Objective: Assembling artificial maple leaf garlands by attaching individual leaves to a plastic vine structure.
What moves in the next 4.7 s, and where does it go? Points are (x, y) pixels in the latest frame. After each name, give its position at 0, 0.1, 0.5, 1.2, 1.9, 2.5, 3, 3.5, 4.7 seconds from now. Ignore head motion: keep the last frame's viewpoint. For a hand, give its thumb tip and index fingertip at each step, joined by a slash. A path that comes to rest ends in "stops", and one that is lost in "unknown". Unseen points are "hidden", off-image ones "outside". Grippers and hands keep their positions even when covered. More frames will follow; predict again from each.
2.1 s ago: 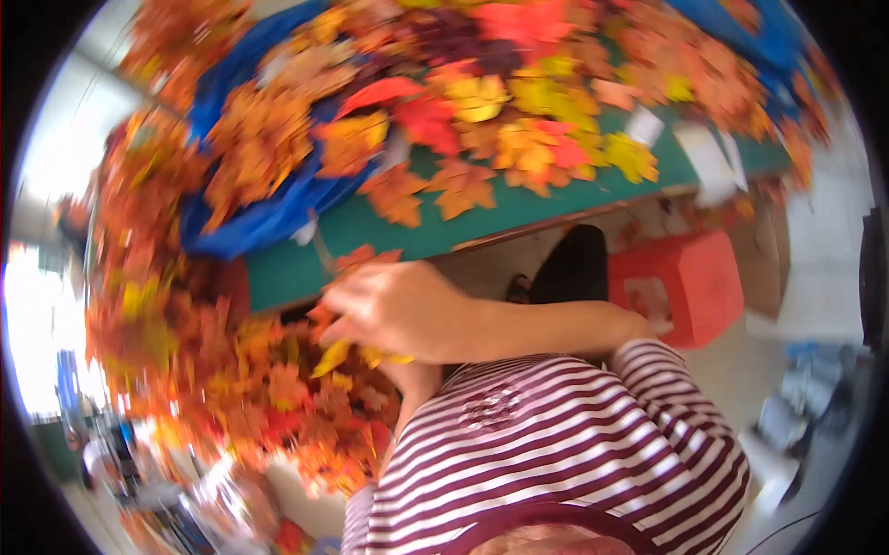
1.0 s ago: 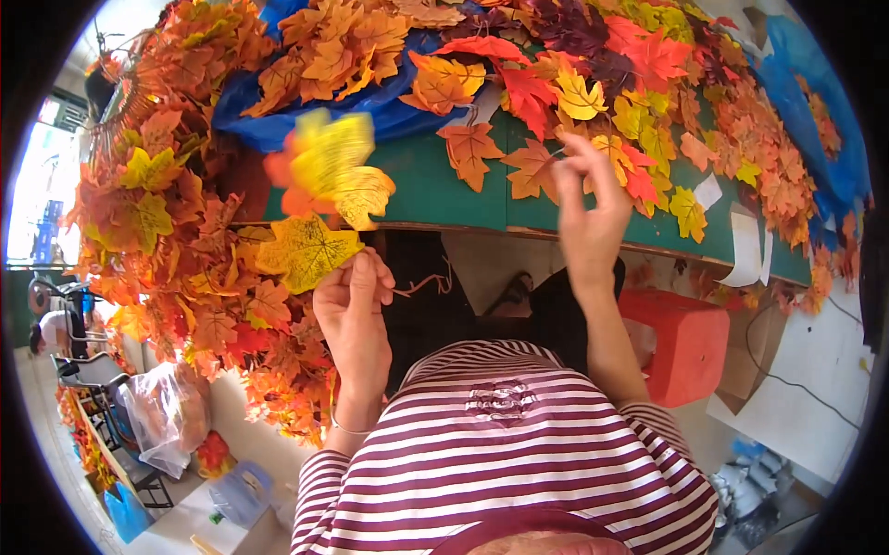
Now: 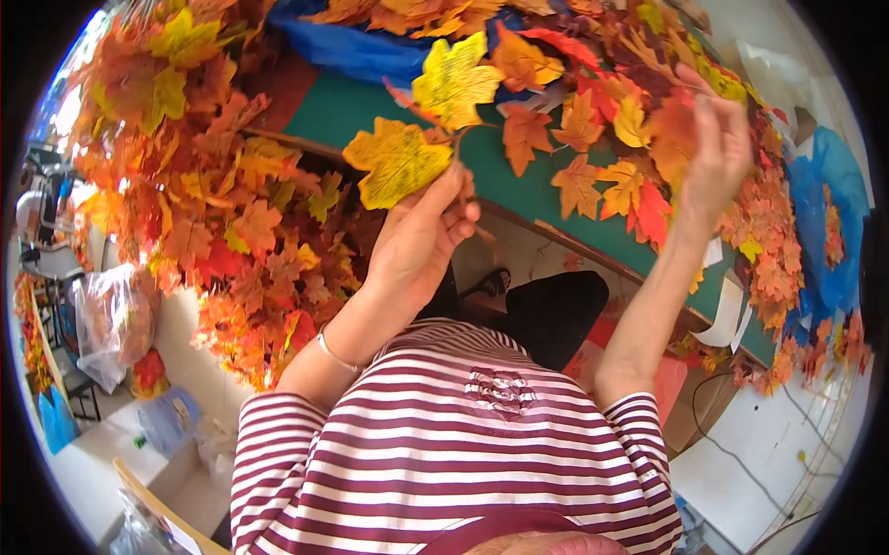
plastic vine with maple leaves: (447, 146) (466, 146) (464, 149) (463, 150) (471, 152) (479, 149) (382, 142) (384, 202) (422, 280)
large orange maple leaf: (672, 136) (670, 151) (503, 247) (498, 249) (495, 252) (497, 258) (474, 118) (433, 166) (477, 231)
left hand: (451, 164)/(466, 176) (469, 162)/(483, 172) (468, 167)/(488, 170) (466, 177)/(483, 173) (474, 179)/(487, 181) (476, 178)/(494, 176) (365, 136)/(383, 135) (435, 237)/(454, 225) (417, 290)/(424, 279)
right hand: (703, 95)/(698, 98) (697, 124)/(694, 131) (516, 203)/(517, 196) (507, 204)/(508, 193) (512, 205)/(517, 194) (501, 197)/(505, 182) (458, 252)/(449, 226) (480, 254)/(471, 249) (430, 264)/(417, 260)

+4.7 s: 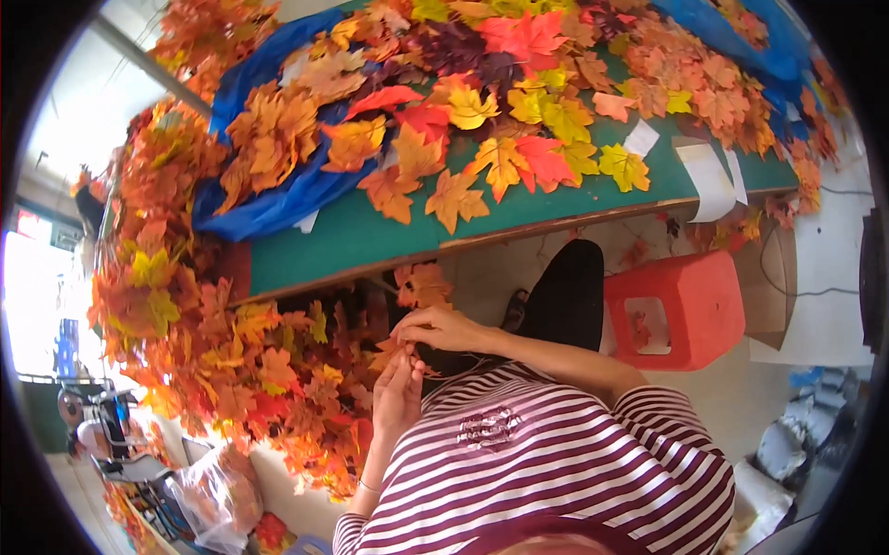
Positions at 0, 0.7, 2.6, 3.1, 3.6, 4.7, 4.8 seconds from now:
plastic vine with maple leaves: (406, 347) (396, 277) (374, 274) (380, 274) (384, 263) (359, 257) (366, 256)
large orange maple leaf: (422, 284) (358, 220) (348, 226) (354, 226) (366, 212) (322, 236) (325, 236)
peach maple leaf with pale underside: hidden hidden (442, 292) (439, 293) (451, 296) (386, 217) (392, 214)
left hand: (402, 357)/(407, 346) (385, 267)/(388, 257) (389, 269)/(402, 265) (396, 269)/(409, 263) (414, 265)/(424, 269) (366, 266)/(373, 257) (370, 261)/(377, 254)
right hand: (403, 331)/(396, 334) (612, 62)/(613, 60) (427, 267)/(421, 255) (432, 265)/(425, 256) (436, 262)/(430, 258) (398, 94)/(400, 92) (402, 67)/(405, 67)

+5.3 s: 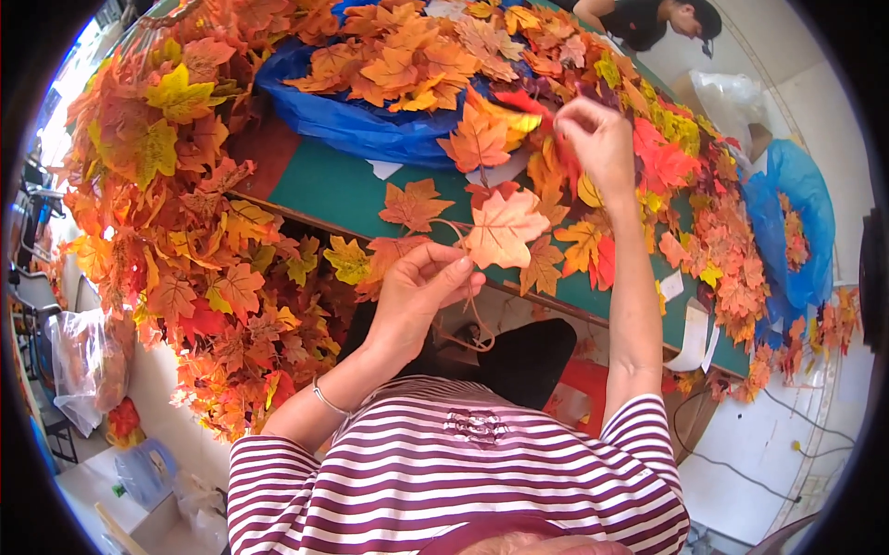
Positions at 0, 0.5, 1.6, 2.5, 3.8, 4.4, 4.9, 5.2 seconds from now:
plastic vine with maple leaves: (447, 250) (454, 234) (471, 244) (472, 244) (429, 309) (429, 296) (418, 295) (406, 294)
large orange maple leaf: (414, 204) (409, 200) (402, 197) (397, 194) (415, 253) hidden hidden hidden
peach maple leaf with pale underside: (504, 229) (512, 211) (520, 215) (524, 208) hidden hidden hidden hidden
yellow-orange maple leaf with red tips: hidden (619, 117) (519, 322) (516, 323) (435, 366) (396, 304) (386, 292) (363, 272)
left hand: (461, 260)/(465, 260) (473, 234)/(478, 239) (485, 249)/(499, 253) (493, 257)/(500, 258) (408, 341)/(412, 340) (410, 323)/(412, 318) (390, 319)/(402, 317) (394, 324)/(398, 314)
right hand: (564, 121)/(564, 121) (662, 174)/(669, 176) (519, 277)/(526, 268) (520, 276)/(521, 266) (432, 323)/(429, 313) (436, 296)/(420, 309) (406, 301)/(410, 290) (399, 298)/(404, 285)

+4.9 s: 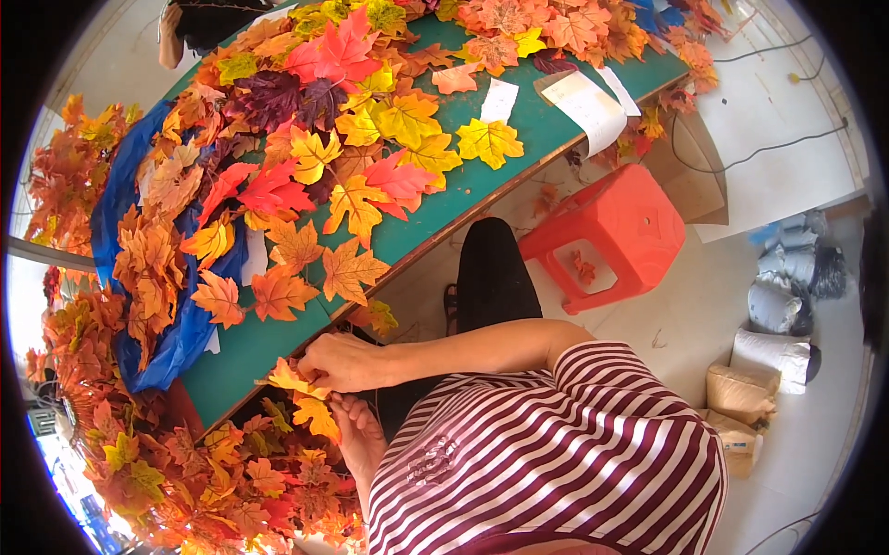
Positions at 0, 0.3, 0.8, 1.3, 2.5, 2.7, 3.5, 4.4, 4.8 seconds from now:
plastic vine with maple leaves: (326, 372) (328, 373) (314, 391) (295, 391) (303, 416) (298, 415) (295, 421) (268, 435) (258, 431)
yellow-orange maple leaf with red tips: (306, 397) (288, 397) (301, 406) (261, 417) hidden hidden hidden (266, 467) (256, 462)
left hand: (329, 406)/(336, 395) (343, 400)/(343, 387) (337, 394)/(338, 386) (296, 402)/(298, 396) (300, 439)/(305, 431) (290, 443)/(295, 434) (274, 450)/(282, 443) (274, 439)/(275, 434) (260, 433)/(260, 428)
right hand: (321, 387)/(317, 376) (324, 383)/(319, 371) (329, 390)/(296, 383) (349, 259)/(323, 244) (297, 287)/(284, 281) (302, 285)/(286, 277) (300, 291)/(282, 282) (249, 156)/(235, 160) (190, 165)/(193, 158)

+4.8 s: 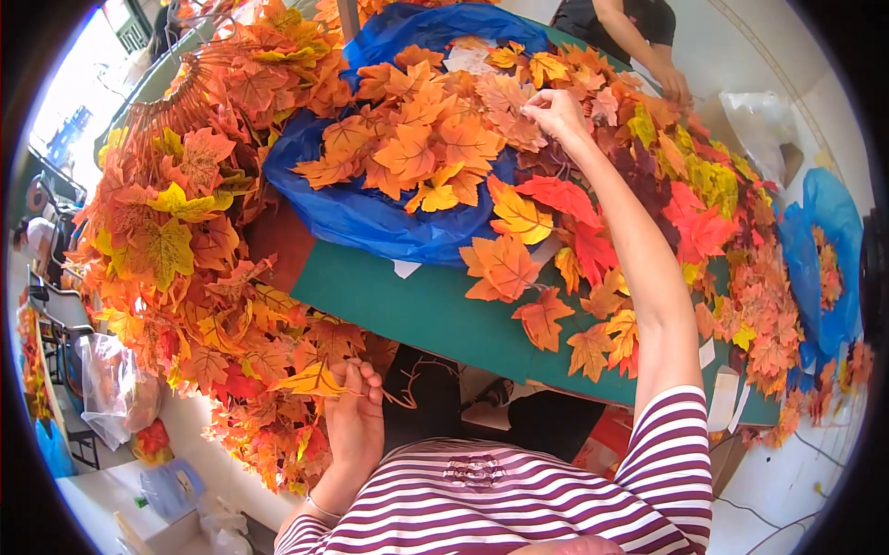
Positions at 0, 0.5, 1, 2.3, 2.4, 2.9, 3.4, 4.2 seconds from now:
plastic vine with maple leaves: (347, 364) (340, 358) (343, 391) (380, 404) (381, 403) (384, 404) (394, 405) (397, 385)
yellow-orange maple leaf with red tips: (311, 380) (308, 376) (310, 404) (360, 427) (362, 427) (367, 430) (387, 434) (395, 354)
small tan maple leaf: (520, 122) (529, 125) (526, 176) (443, 451) (444, 451) (443, 453) (450, 459) (473, 390)
left hand: (350, 368)/(352, 363) (345, 362)/(350, 359) (337, 395)/(380, 395) (395, 422)/(413, 413) (394, 421)/(412, 412) (398, 423)/(414, 415) (414, 430)/(427, 420) (420, 380)/(429, 371)
right hand: (522, 110)/(528, 109) (534, 105)/(534, 100) (563, 202)/(575, 206) (437, 432)/(434, 427) (437, 430)/(434, 426) (435, 428)/(433, 425) (437, 431)/(437, 428) (475, 435)/(468, 434)

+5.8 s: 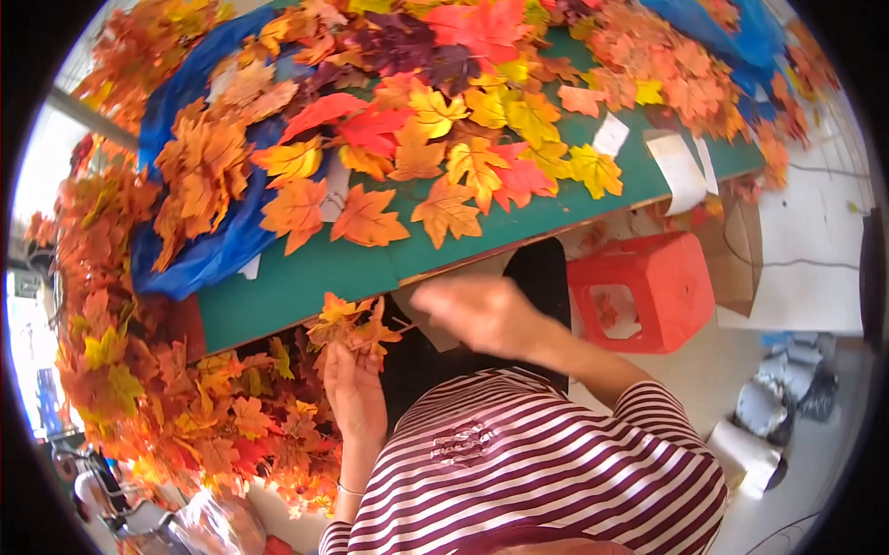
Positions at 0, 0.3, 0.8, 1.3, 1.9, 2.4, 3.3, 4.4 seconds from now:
plastic vine with maple leaves: (354, 330) (360, 329) (369, 329) (379, 333) (381, 332) (385, 329) (368, 330) (391, 317)
yellow-orange maple leaf with red tips: (338, 311) (342, 310) (345, 316) (351, 319) (355, 319) (359, 318) (353, 316) (363, 315)
bunch of yellow maple leaves: (514, 111) (514, 111) (514, 111) (525, 92) (517, 94) (515, 93) (531, 103) (517, 101)
left hand: (338, 344)/(349, 337) (349, 344)/(359, 341) (361, 348)/(377, 344) (362, 348)/(374, 343) (362, 349)/(376, 339) (365, 350)/(378, 345) (357, 344)/(374, 351) (364, 331)/(377, 332)
right hand: (442, 316)/(426, 300) (612, 157)/(610, 145) (528, 90)/(534, 88) (538, 67)/(546, 69) (536, 72)/(543, 73) (540, 66)/(550, 69) (581, 80)/(584, 72) (685, 79)/(731, 83)

